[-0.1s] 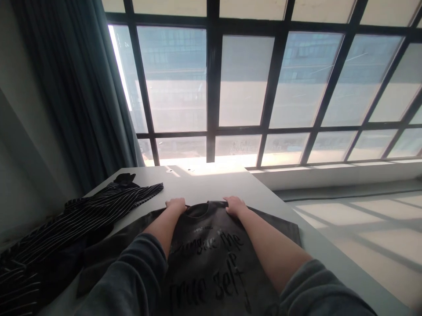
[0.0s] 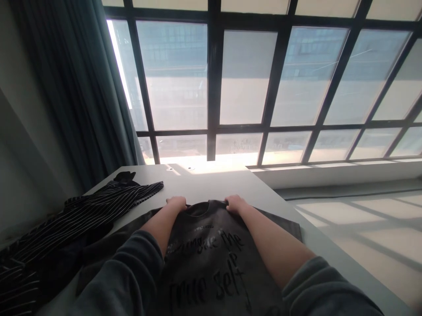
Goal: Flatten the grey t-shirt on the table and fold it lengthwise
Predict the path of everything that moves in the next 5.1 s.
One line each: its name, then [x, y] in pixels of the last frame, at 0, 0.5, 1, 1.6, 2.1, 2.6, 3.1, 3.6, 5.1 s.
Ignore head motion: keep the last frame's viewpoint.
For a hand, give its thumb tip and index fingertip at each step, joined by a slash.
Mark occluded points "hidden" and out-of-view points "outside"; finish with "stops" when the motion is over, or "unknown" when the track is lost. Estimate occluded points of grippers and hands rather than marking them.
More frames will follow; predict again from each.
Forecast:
grey printed t-shirt: [208, 272] [206, 272] [205, 275] [206, 277] [206, 277] [206, 278] [205, 278] [215, 282] [207, 282]
right hand: [229, 207]/[225, 203] [220, 209]/[218, 200] unknown

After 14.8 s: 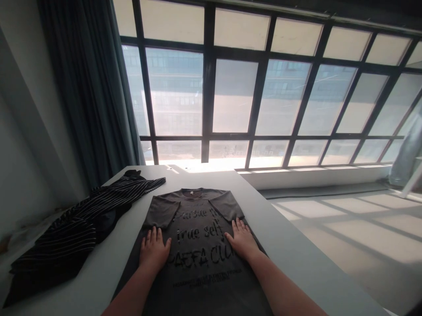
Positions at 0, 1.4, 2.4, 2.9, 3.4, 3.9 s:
left hand: [168, 241]/[158, 230] [168, 242]/[160, 231] [168, 242]/[160, 231] [172, 242]/[166, 229] [178, 246]/[172, 232] [178, 245]/[173, 232]
right hand: [226, 234]/[234, 222] [239, 242]/[241, 228] [233, 240]/[235, 226] [233, 254]/[235, 236] stops

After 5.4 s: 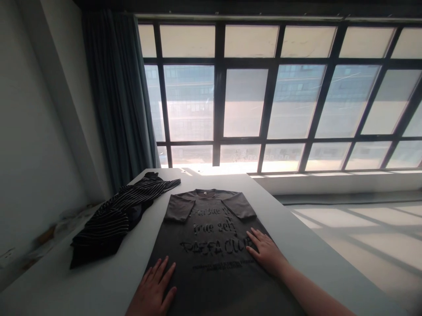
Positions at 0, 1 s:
left hand: [172, 287]/[174, 265] [143, 287]/[141, 282]

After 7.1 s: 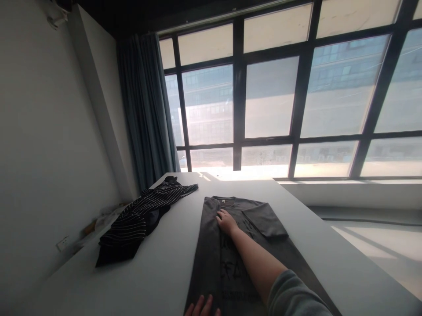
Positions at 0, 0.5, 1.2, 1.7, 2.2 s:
grey printed t-shirt: [243, 259] [246, 262] [250, 275] [251, 271] [250, 271]
right hand: [217, 217]/[217, 213] [269, 234]/[264, 231] [286, 235]/[279, 230] [288, 230]/[279, 229] [289, 229]/[279, 226]

